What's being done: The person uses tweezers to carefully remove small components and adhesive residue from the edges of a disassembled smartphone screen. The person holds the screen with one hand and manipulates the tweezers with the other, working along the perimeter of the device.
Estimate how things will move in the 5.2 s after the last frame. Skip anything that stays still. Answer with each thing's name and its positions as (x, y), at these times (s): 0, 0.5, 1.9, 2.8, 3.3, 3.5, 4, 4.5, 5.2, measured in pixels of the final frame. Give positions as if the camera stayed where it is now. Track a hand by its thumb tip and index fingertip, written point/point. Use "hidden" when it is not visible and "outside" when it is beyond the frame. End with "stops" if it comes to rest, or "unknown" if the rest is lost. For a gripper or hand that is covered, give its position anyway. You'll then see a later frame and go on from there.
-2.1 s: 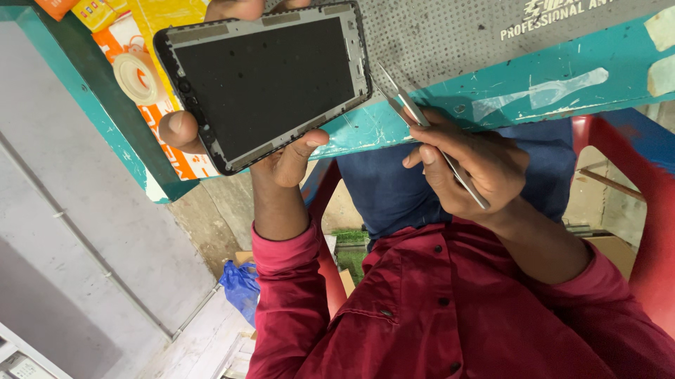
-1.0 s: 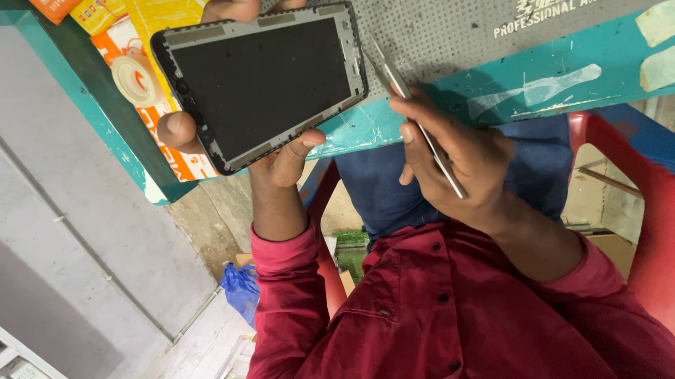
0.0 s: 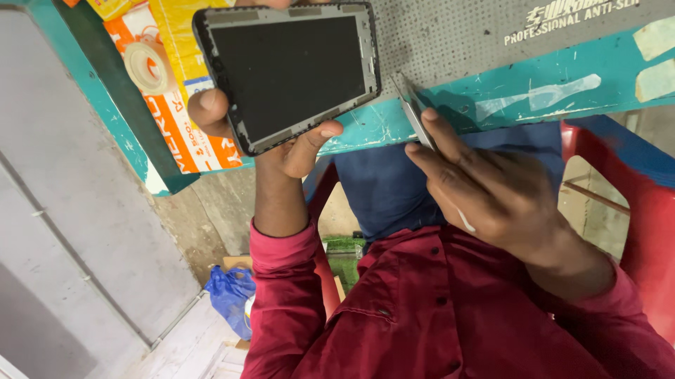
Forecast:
disassembled black smartphone: (290, 74) (292, 68) (290, 76) (289, 65) (287, 68) (288, 67) (292, 61) (289, 65) (293, 58)
metal tweezers: (431, 149) (465, 188) (450, 139) (445, 127) (442, 126) (441, 125) (441, 118) (448, 118) (446, 124)
left hand: (338, 129)/(312, 83) (342, 125)/(287, 83) (230, 100)/outside (343, 132)/(264, 13) (219, 113)/outside (218, 111)/outside (235, 110)/outside (331, 122)/(262, 3) (353, 128)/(258, 9)
right hand: (434, 155)/(419, 143) (460, 184)/(451, 166) (438, 140)/(442, 109) (432, 136)/(439, 102) (430, 133)/(438, 101) (430, 133)/(436, 101) (429, 125)/(432, 93) (437, 122)/(439, 91) (435, 130)/(440, 100)

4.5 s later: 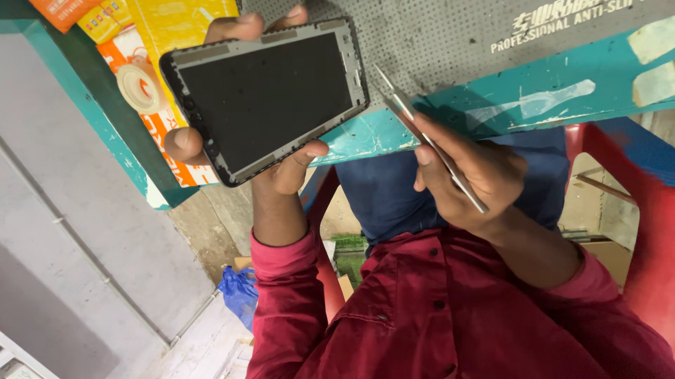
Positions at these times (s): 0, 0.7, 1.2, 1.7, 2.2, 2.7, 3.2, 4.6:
left hand: (311, 151)/(240, 37) (333, 156)/(234, 48) (315, 153)/(239, 38) (314, 155)/(245, 51) (313, 155)/(250, 57) (311, 148)/(256, 60) (320, 148)/(269, 76) (323, 153)/(292, 106)

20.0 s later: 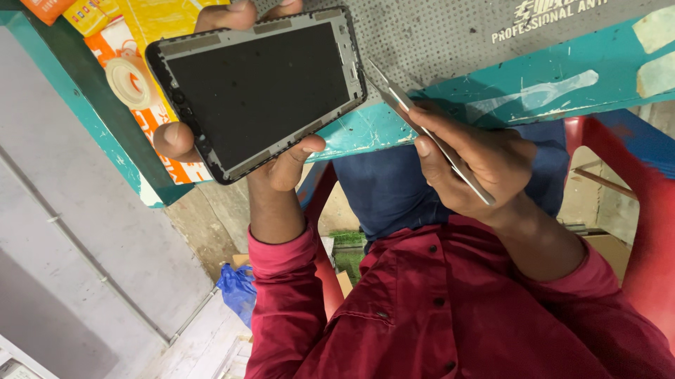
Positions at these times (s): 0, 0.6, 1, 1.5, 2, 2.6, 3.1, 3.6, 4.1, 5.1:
metal tweezers: (428, 132) (429, 127) (435, 130) (432, 132) (431, 132) (428, 128) (434, 129) (426, 129) (414, 120) (426, 104)
left hand: (318, 146)/(293, 105) (318, 147)/(292, 104) (319, 146)/(295, 105) (320, 145)/(292, 103) (320, 145)/(292, 107) (319, 147)/(293, 107) (320, 145)/(295, 105) (320, 145)/(293, 104) (315, 145)/(288, 104) (321, 137)/(287, 83)
right hand: (415, 137)/(418, 111) (418, 133)/(418, 103) (422, 136)/(421, 109) (419, 136)/(420, 111) (418, 139)/(421, 111) (417, 133)/(420, 105) (425, 135)/(425, 110) (415, 132)/(418, 106) (394, 125)/(396, 83) (412, 110)/(413, 77)

